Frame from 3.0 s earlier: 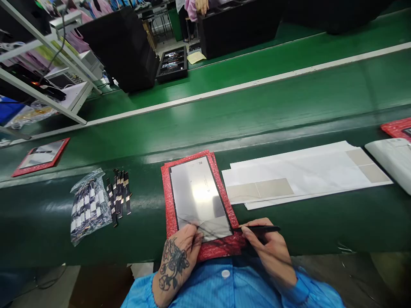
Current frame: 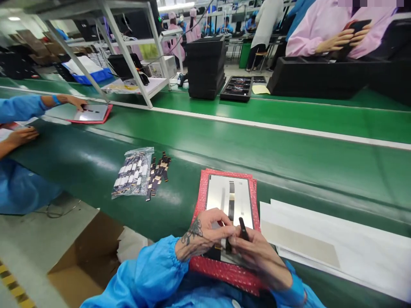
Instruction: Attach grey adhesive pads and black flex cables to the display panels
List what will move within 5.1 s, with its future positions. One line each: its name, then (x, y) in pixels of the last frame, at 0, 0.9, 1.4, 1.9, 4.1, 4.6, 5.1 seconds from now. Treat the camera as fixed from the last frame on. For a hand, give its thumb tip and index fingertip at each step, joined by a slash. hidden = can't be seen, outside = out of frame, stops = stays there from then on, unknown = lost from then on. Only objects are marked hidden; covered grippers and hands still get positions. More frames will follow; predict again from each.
display panel on red bubble wrap: (227, 218) (227, 218) (227, 218) (227, 218) (214, 174) (207, 128) (223, 128)
black tweezers: (243, 231) (231, 232) (226, 232) (226, 232) (235, 247) (280, 256) (334, 268)
black flex cable: (231, 214) (228, 214) (225, 212) (225, 212) (210, 169) (206, 123) (221, 125)
grey adhesive pad: hidden (229, 254) (229, 254) (229, 254) (189, 189) (187, 127) (202, 128)
left hand: (235, 228)/(233, 233) (211, 255)/(217, 252) (210, 255)/(217, 252) (210, 254)/(217, 252) (192, 167)/(188, 157) (197, 109)/(194, 105) (256, 201)/(256, 199)

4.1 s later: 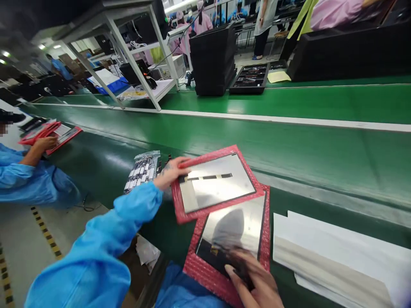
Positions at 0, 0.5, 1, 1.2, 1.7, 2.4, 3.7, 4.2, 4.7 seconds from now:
display panel on red bubble wrap: (215, 182) (209, 130) (167, 133) stops
black tweezers: (239, 267) (297, 288) outside outside (381, 307) outside hidden outside outside
black flex cable: (209, 177) (207, 126) (168, 132) stops
grey adhesive pad: (189, 198) (190, 129) (154, 134) stops
grey adhesive pad: (295, 257) (295, 257) (295, 257) (295, 257) (295, 257) (295, 257) hidden (241, 284) (239, 285)
left hand: (195, 172)/(191, 161) (201, 109)/(198, 104) (266, 213)/(268, 211) (304, 290)/(314, 255) (304, 284)/(326, 258) (303, 286)/(327, 260) (258, 226)/(249, 231) (228, 268)/(216, 266) (224, 277)/(213, 271)

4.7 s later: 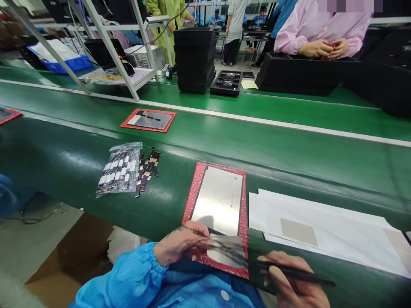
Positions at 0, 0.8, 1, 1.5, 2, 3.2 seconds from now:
black tweezers: (292, 272) (263, 268) stops
grey adhesive pad: (226, 249) (218, 240) stops
left hand: (215, 243)/(204, 244) (209, 233)/(203, 240) stops
right hand: (268, 263)/(275, 260) (247, 258)/(246, 259) stops

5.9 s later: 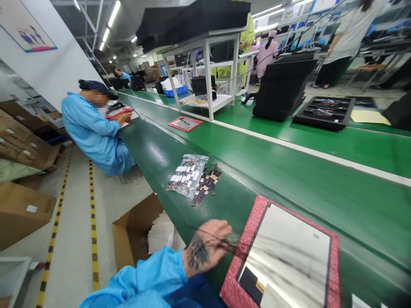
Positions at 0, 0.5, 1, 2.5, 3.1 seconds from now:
black tweezers: hidden hidden outside hidden (271, 277)
black flex cable: hidden (204, 189) (287, 247) (312, 282) (288, 264)
left hand: (228, 241)/(230, 230) (193, 199)/(196, 201) (261, 263)/(257, 264) (265, 289)/(262, 298) (243, 284)/(260, 288)

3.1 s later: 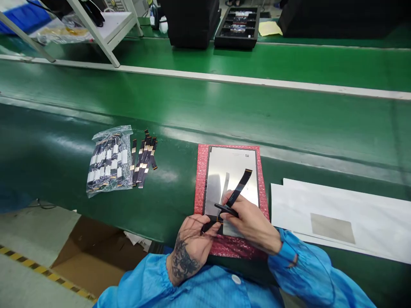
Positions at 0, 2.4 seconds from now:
black flex cable: (235, 194) (226, 195)
left hand: (208, 231)/(221, 223) (191, 222)/(191, 201)
right hand: (225, 213)/(219, 214) (277, 260)/(268, 240)

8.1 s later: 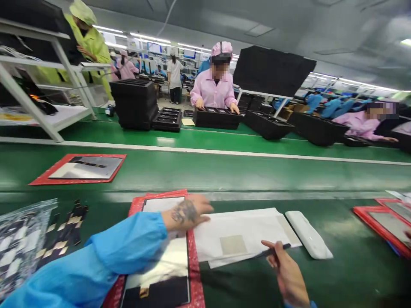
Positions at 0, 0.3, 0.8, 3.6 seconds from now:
grey adhesive pad: (233, 245) (233, 245) (233, 245) (166, 272)
left hand: (207, 219)/(211, 212) (233, 261)/(245, 237) (232, 261)/(244, 237) (148, 275)/(138, 291)
right hand: (268, 241)/(263, 243) (260, 241)/(258, 240) (258, 244)/(261, 249) unknown

